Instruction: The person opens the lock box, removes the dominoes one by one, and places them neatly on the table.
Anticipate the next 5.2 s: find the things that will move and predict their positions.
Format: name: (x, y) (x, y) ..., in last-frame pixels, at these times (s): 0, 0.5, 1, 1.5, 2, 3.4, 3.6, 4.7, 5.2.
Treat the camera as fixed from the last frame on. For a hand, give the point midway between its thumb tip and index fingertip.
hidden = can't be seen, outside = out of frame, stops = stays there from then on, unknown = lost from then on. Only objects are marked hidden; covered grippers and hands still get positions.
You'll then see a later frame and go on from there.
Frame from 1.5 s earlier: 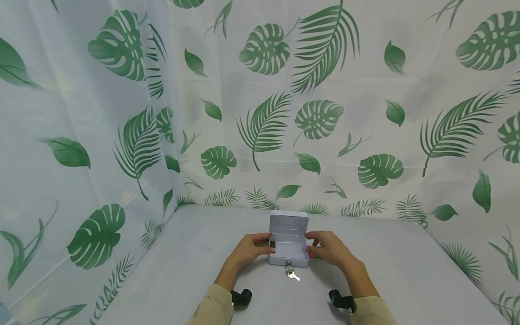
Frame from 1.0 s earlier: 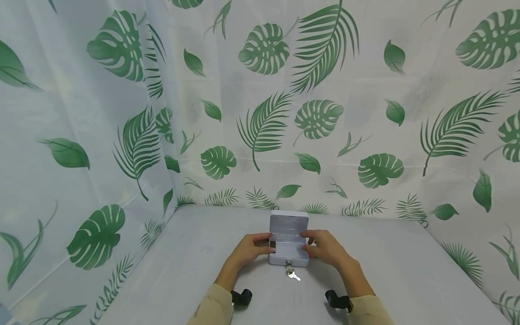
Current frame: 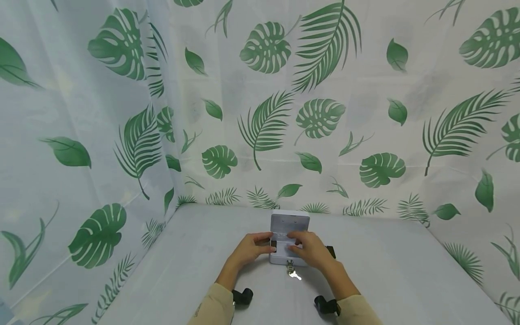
right hand: (296, 243) (291, 243) (288, 243) (284, 244) (282, 245) (281, 248) (282, 249) (286, 249) (289, 247)

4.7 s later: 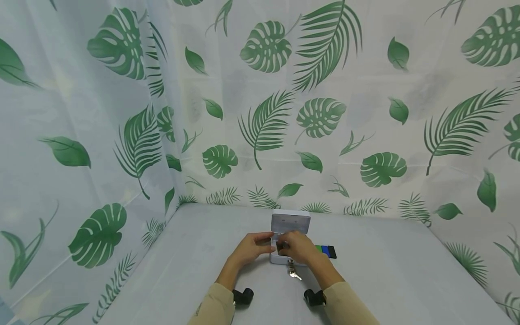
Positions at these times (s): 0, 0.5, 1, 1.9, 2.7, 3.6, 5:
dark brown domino: (279, 246) (282, 245) (287, 244) (295, 240) (303, 238) (314, 237) (329, 240)
right hand: (286, 249) (290, 247) (295, 247) (302, 244) (311, 240) (321, 239) (335, 242)

